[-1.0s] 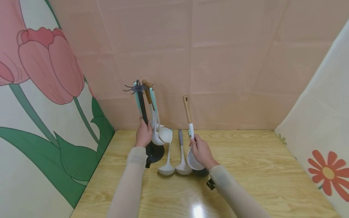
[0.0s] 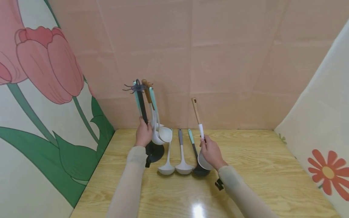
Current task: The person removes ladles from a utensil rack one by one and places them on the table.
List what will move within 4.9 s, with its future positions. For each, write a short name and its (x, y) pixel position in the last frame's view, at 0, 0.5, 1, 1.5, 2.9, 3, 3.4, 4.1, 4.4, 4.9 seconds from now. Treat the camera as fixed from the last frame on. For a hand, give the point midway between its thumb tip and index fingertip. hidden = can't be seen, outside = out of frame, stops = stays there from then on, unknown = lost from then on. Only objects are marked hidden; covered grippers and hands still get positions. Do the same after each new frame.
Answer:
white ladle with wooden handle: (202, 131) (209, 132) (215, 132) (217, 137) (210, 147) stops
right hand: (208, 139) (214, 140) (220, 140) (222, 144) (219, 154) stops

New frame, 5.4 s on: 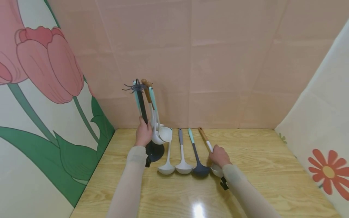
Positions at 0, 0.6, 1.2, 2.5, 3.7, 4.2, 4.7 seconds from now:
right hand: (220, 154) (209, 143) (183, 138) (165, 129) (168, 127) (167, 127) (165, 132)

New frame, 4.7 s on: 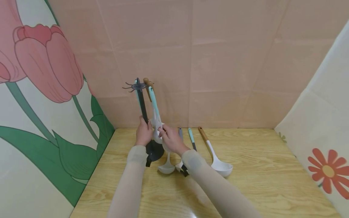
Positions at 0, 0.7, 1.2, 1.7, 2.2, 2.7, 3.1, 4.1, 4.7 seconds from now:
white ladle with teal handle: (158, 117) (156, 119) (155, 122) (152, 123) (152, 123) (152, 123) (152, 122) (154, 124) (160, 127)
right hand: (165, 131) (163, 135) (161, 137) (159, 138) (159, 138) (159, 138) (159, 138) (160, 138) (166, 140)

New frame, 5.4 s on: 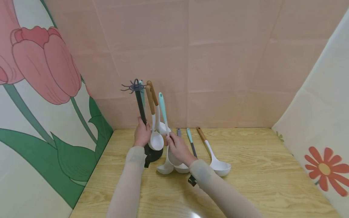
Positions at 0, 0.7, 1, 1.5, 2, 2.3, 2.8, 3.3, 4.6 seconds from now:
white ladle with teal handle: (166, 125) (174, 128) (178, 128) (184, 127) (190, 126) (193, 127) (200, 127) (208, 127) (224, 128)
right hand: (173, 139) (180, 140) (183, 140) (190, 138) (196, 138) (200, 139) (206, 138) (214, 137) (230, 137)

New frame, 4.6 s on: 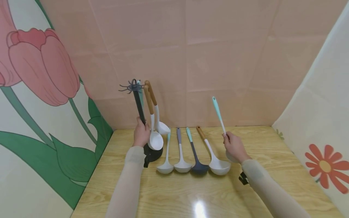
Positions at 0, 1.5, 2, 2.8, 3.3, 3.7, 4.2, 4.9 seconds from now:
white ladle with teal handle: (223, 127) (225, 141) (224, 142) (221, 146) (221, 147) (223, 147) stops
right hand: (230, 136) (234, 151) (233, 151) (231, 152) (232, 153) stops

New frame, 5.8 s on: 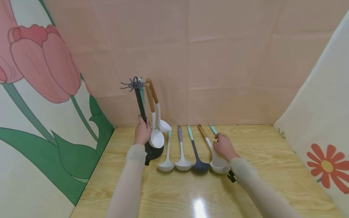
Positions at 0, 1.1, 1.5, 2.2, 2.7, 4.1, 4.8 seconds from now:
right hand: (221, 140) (176, 137) (165, 135) (162, 132) stops

